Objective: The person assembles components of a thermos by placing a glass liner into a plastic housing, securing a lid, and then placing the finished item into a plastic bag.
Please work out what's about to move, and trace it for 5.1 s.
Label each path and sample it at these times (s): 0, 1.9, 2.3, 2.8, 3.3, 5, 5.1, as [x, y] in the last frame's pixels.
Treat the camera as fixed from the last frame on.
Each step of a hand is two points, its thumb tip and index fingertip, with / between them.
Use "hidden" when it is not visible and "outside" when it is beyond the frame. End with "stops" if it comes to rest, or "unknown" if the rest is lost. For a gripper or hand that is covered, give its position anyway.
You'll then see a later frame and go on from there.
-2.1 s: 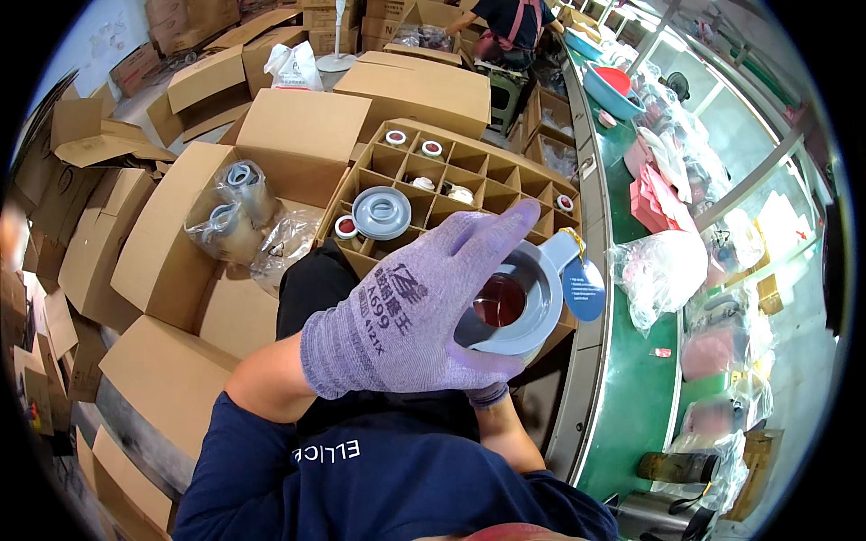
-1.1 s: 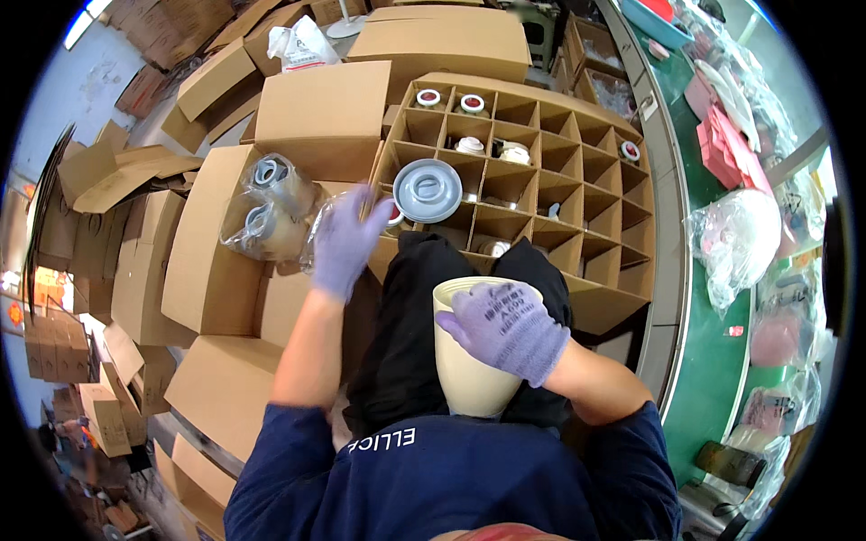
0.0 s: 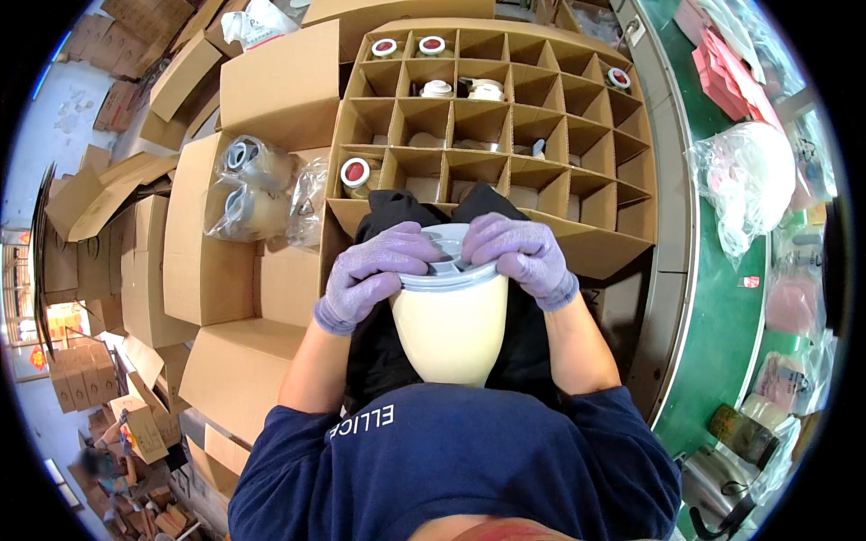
cream thermos jug with blue handle: [451, 329] [450, 314] [437, 313] [436, 316] [458, 307] [443, 332] [439, 339]
round blue-grey base cap: [448, 258] [449, 253] [439, 250] [437, 251] [458, 254] [446, 297] [448, 312]
left hand: [396, 288]/[422, 273] [402, 247]/[426, 207] [388, 217]/[405, 186] [385, 222]/[402, 191] [416, 253]/[437, 198] [440, 226]/[452, 203] [449, 245]/[455, 220]
right hand: [498, 266]/[474, 259] [508, 258]/[463, 208] [498, 321]/[449, 233] [486, 342]/[438, 241] [491, 260]/[463, 204] [471, 317]/[442, 295] [471, 336]/[442, 312]

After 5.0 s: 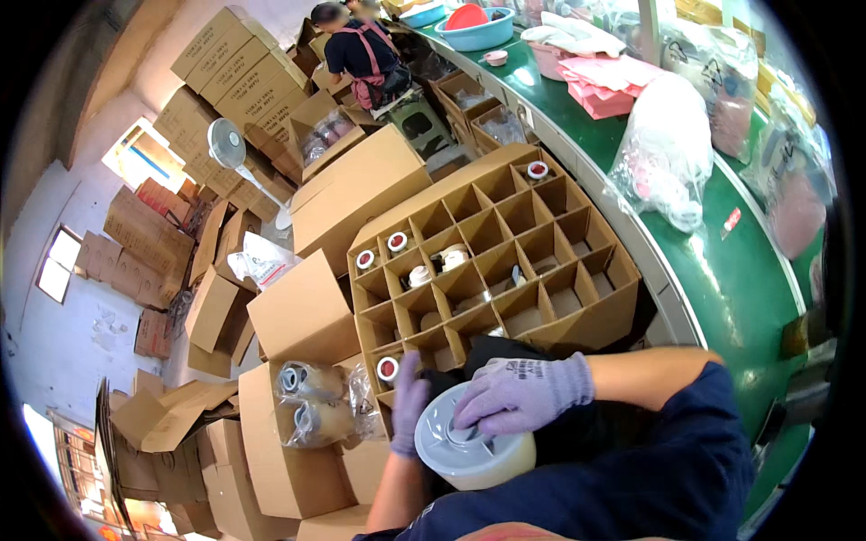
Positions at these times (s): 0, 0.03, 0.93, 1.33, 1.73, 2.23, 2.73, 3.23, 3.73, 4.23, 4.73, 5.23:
cream thermos jug with blue handle: [487, 453] [486, 459] [468, 417] [486, 409] [489, 421] [485, 404] [497, 405] [496, 405] [502, 402] stops
round blue-grey base cap: [467, 429] [469, 437] [431, 375] hidden hidden hidden hidden hidden hidden hidden hidden hidden
cream stopper lid with blue lever: [453, 256] [453, 256] [453, 256] [453, 256] [453, 256] [455, 260] [469, 403] [460, 417] [476, 408] [480, 407] [482, 406] [486, 404]
left hand: [454, 385]/[459, 364] [468, 394]/[467, 374] [454, 492]/[447, 458] [461, 432]/[442, 441] [444, 443]/[437, 444] [447, 430]/[438, 411] [464, 439]/[452, 425] [471, 442]/[458, 428] [479, 441]/[464, 425] stops
right hand: [486, 434]/[464, 429] [487, 445]/[464, 439] [518, 430]/[502, 383] [519, 364]/[503, 348] [505, 266]/[504, 252] [449, 270]/[456, 251] [434, 385]/[439, 363] [505, 431]/[434, 407] [519, 403]/[444, 396] [484, 428]/[485, 369] [469, 401]/[485, 360] [497, 417]/[470, 372]

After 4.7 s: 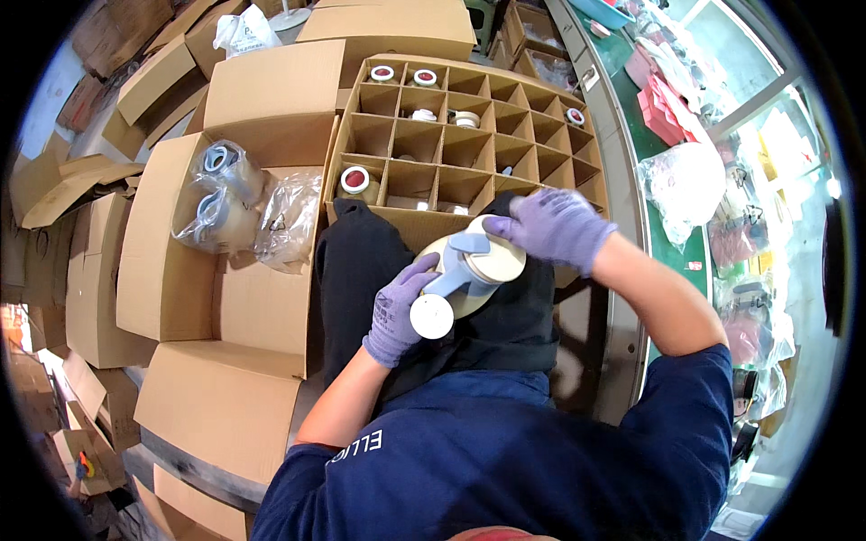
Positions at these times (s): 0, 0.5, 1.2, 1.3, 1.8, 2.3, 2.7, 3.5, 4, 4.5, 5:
cream stopper lid with blue lever: [494, 250] [499, 250] [494, 267] [492, 259] [529, 327] hidden hidden hidden hidden hidden hidden
clear plastic bag: [288, 220] [288, 220] [288, 220] [288, 220] [288, 220] [288, 220] [302, 147] [372, 97] [434, 28] [434, 112] [423, 139]
left hand: [444, 298]/[442, 273] [445, 298]/[442, 273] [447, 312]/[439, 283] [454, 307]/[441, 281] [485, 328]/[490, 312] [301, 239]/[267, 224] [352, 164]/[355, 154] [398, 145]/[401, 136] [374, 161]/[382, 137] [415, 142]/[406, 119] [400, 160]/[383, 144]
right hand: [488, 237]/[508, 209] [500, 271]/[489, 211] [532, 296]/[474, 273] [510, 306]/[477, 241] [560, 288]/[548, 249] [578, 234]/[574, 220] [510, 122]/[498, 109] [525, 110]/[506, 105] [459, 64]/[455, 54] [543, 120]/[540, 64] [470, 138]/[473, 103]

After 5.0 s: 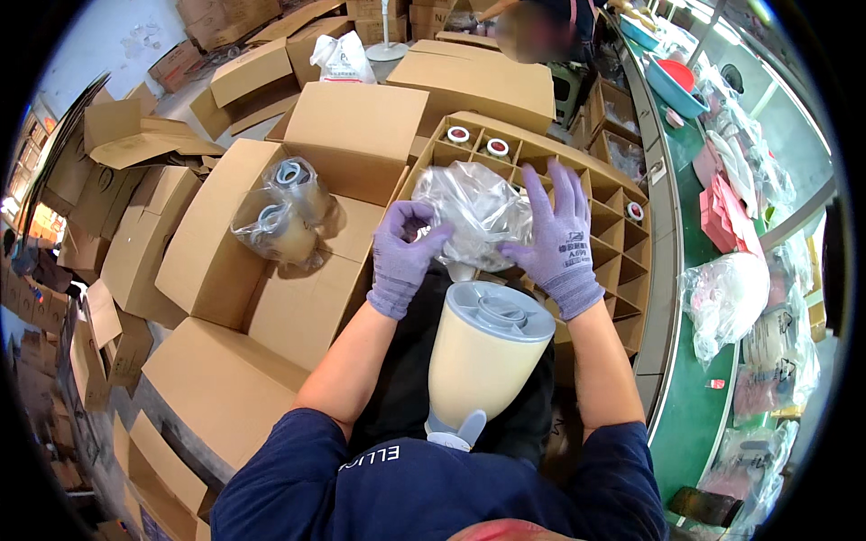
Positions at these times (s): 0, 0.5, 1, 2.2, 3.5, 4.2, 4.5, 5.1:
cream thermos jug with blue handle: [484, 358] [484, 358] [490, 349] [562, 347] hidden hidden hidden hidden
round blue-grey base cap: [499, 311] [499, 311] [491, 292] hidden hidden hidden hidden hidden
clear plastic bag: [471, 216] [500, 246] [480, 290] [643, 340] hidden hidden hidden hidden
cream thermos jug with blue handle: [283, 234] [283, 234] [283, 234] [283, 234] [283, 234] [282, 239] [272, 291] [481, 330]
round blue-grey base cap: hidden hidden hidden hidden hidden [333, 187] [314, 267] [532, 288]
clear plastic bag: [275, 233] [275, 233] [275, 233] [275, 233] [275, 233] [295, 228] [465, 273] [511, 260]
left hand: [447, 231]/[435, 211] [433, 273]/[437, 256] [443, 384]/[441, 367] [311, 374]/[322, 359] [277, 270]/[255, 251] [250, 289]/[221, 275] [192, 329]/[203, 305] [438, 394]/[415, 353]
right hand: [516, 224]/[524, 191] [561, 291]/[561, 272] [518, 396]/[523, 386] [666, 353]/[677, 323] unknown

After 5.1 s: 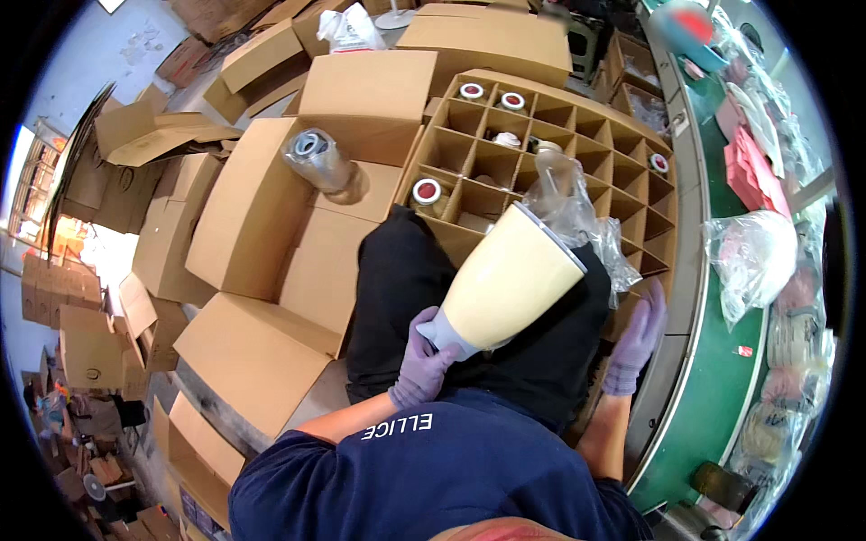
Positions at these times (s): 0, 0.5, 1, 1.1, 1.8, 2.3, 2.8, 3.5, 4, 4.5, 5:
cream thermos jug with blue handle: [503, 284] [485, 319] [525, 307] [506, 297] [490, 297] [516, 308] [494, 301] [494, 301] [494, 301] [494, 301] [525, 368]
round blue-grey base cap: [551, 238] [486, 260] [513, 251] [506, 243] [495, 235] [508, 247] [473, 166] [503, 179] [506, 174] [509, 167] [509, 167]
silver glass liner: [429, 196] [429, 196] [429, 196] [429, 196] [429, 196] [429, 196] [433, 196] [440, 195] [463, 123] [562, 191] hidden
left hand: [459, 348]/[437, 308] [446, 248]/[455, 212] [489, 263]/[505, 201] [477, 223]/[468, 176] [470, 176]/[502, 199] [480, 258]/[504, 208] [458, 162]/[456, 156] [433, 207]/[431, 179] [400, 140]/[387, 115] [454, 295]/[450, 189] [462, 401]/[443, 314]
right hand: [638, 305]/[649, 284] [515, 302]/[520, 240] [545, 255]/[545, 233] [558, 245]/[549, 219] [557, 261]/[533, 207] [589, 222]/[546, 203] [510, 191]/[500, 174] [495, 182]/[514, 158] [500, 168]/[504, 116] [612, 180]/[577, 163] [598, 365]/[592, 336]

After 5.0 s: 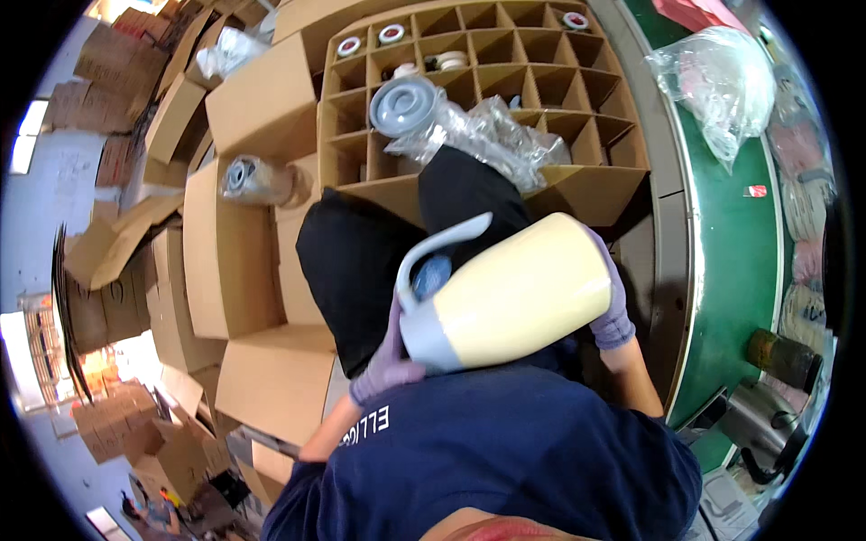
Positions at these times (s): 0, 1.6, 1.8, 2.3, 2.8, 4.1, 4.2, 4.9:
cream thermos jug with blue handle: [503, 295] [438, 258] [423, 248] [410, 254] [415, 268] [407, 250] [418, 240] [406, 248]
round blue-grey base cap: [403, 107] [403, 107] [401, 110] [398, 199] [402, 212] [397, 200] [412, 187] [398, 197]
left hand: [429, 360]/[394, 274] [372, 113]/[342, 99] [398, 114]/[365, 97] [355, 250]/[385, 209] [366, 212]/[395, 187] [365, 201]/[381, 170] [374, 200]/[381, 160] [373, 195]/[379, 154]
right hand: [585, 264]/[570, 232] [391, 235]/[434, 220] [399, 212]/[419, 200] [450, 199]/[426, 189] [447, 261]/[415, 221] [491, 241]/[421, 185] [481, 175]/[429, 156] [479, 214]/[430, 166]

